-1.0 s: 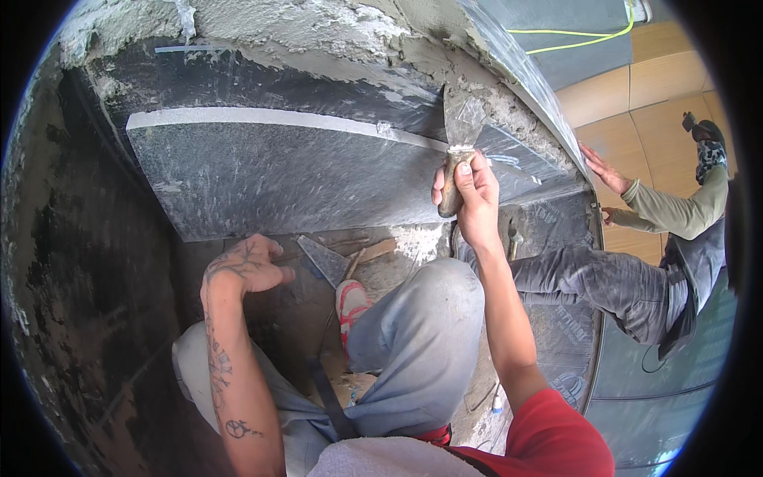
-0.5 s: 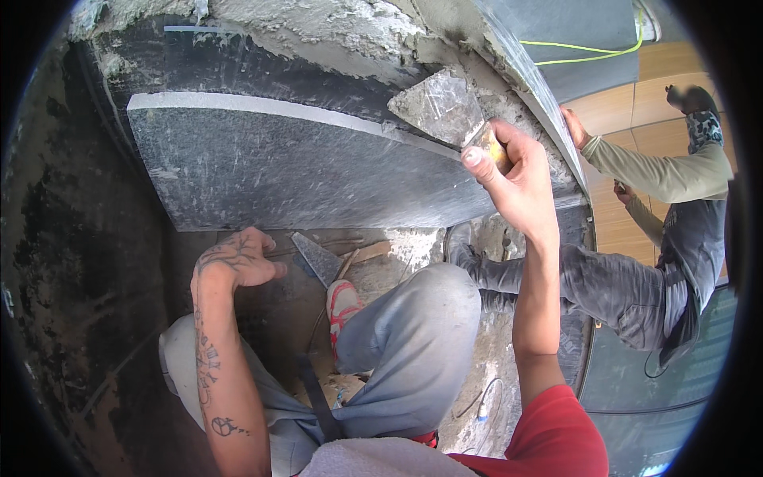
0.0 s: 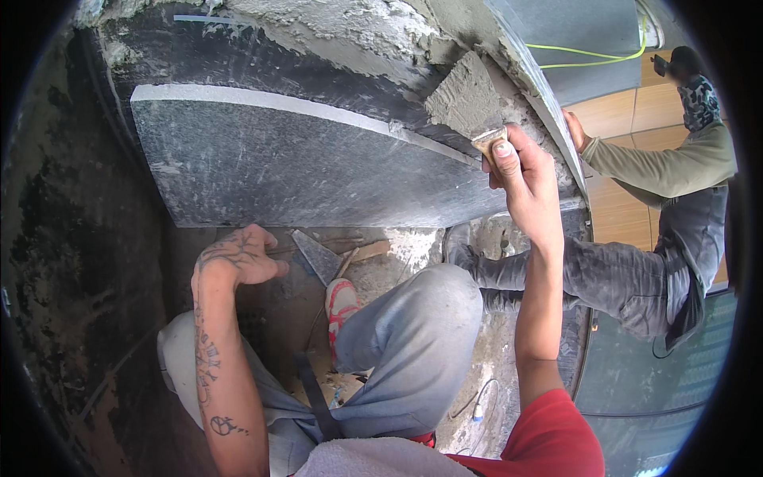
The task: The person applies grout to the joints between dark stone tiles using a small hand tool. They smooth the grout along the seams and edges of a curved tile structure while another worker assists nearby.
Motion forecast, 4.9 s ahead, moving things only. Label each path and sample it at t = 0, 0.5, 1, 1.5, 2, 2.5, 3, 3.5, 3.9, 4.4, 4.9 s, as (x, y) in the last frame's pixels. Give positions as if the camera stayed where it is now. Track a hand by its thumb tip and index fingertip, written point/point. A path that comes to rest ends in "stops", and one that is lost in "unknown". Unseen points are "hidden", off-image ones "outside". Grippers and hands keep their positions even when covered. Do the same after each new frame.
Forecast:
putty knife with wooden handle: (480, 125) (507, 126) (531, 151) (463, 145) (571, 135) (661, 160) (541, 160) (618, 150) (614, 179) (530, 155) (474, 139)
left hand: (285, 268)/(264, 242) (283, 267)/(264, 243) (289, 268)/(271, 242) (284, 266)/(266, 243) (285, 266)/(271, 242) (282, 268)/(269, 244) (277, 268)/(260, 241) (282, 266)/(268, 240) (271, 261)/(257, 236) stops
right hand: (495, 139)/(481, 147) (519, 133)/(507, 153) (542, 156)/(528, 175) (462, 165)/(459, 161) (587, 163)/(598, 149) (663, 184)/(670, 175) (581, 171)/(540, 166) (662, 156)/(660, 166) (615, 227)/(612, 192) (532, 176)/(538, 152) (501, 185)/(510, 151)

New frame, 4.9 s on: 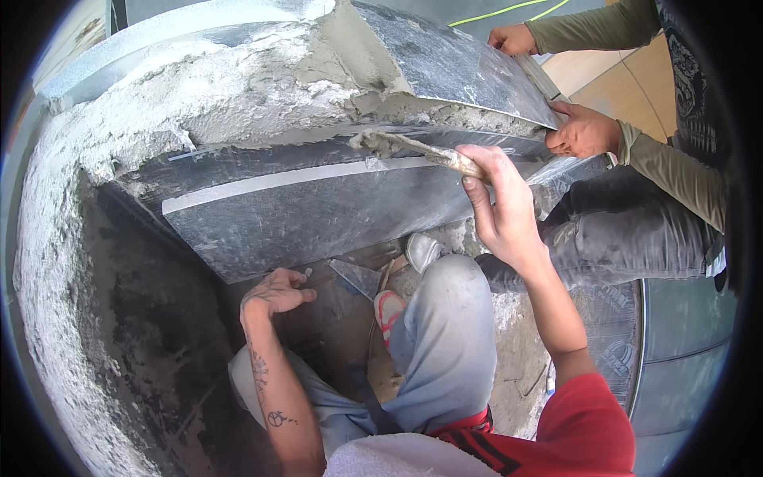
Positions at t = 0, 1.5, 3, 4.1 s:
putty knife with wooden handle: (429, 151) (439, 177) (478, 134) (469, 160)
right hand: (469, 181)/(462, 150) (442, 205)/(460, 192) (500, 161)/(498, 131) (479, 166)/(490, 151)

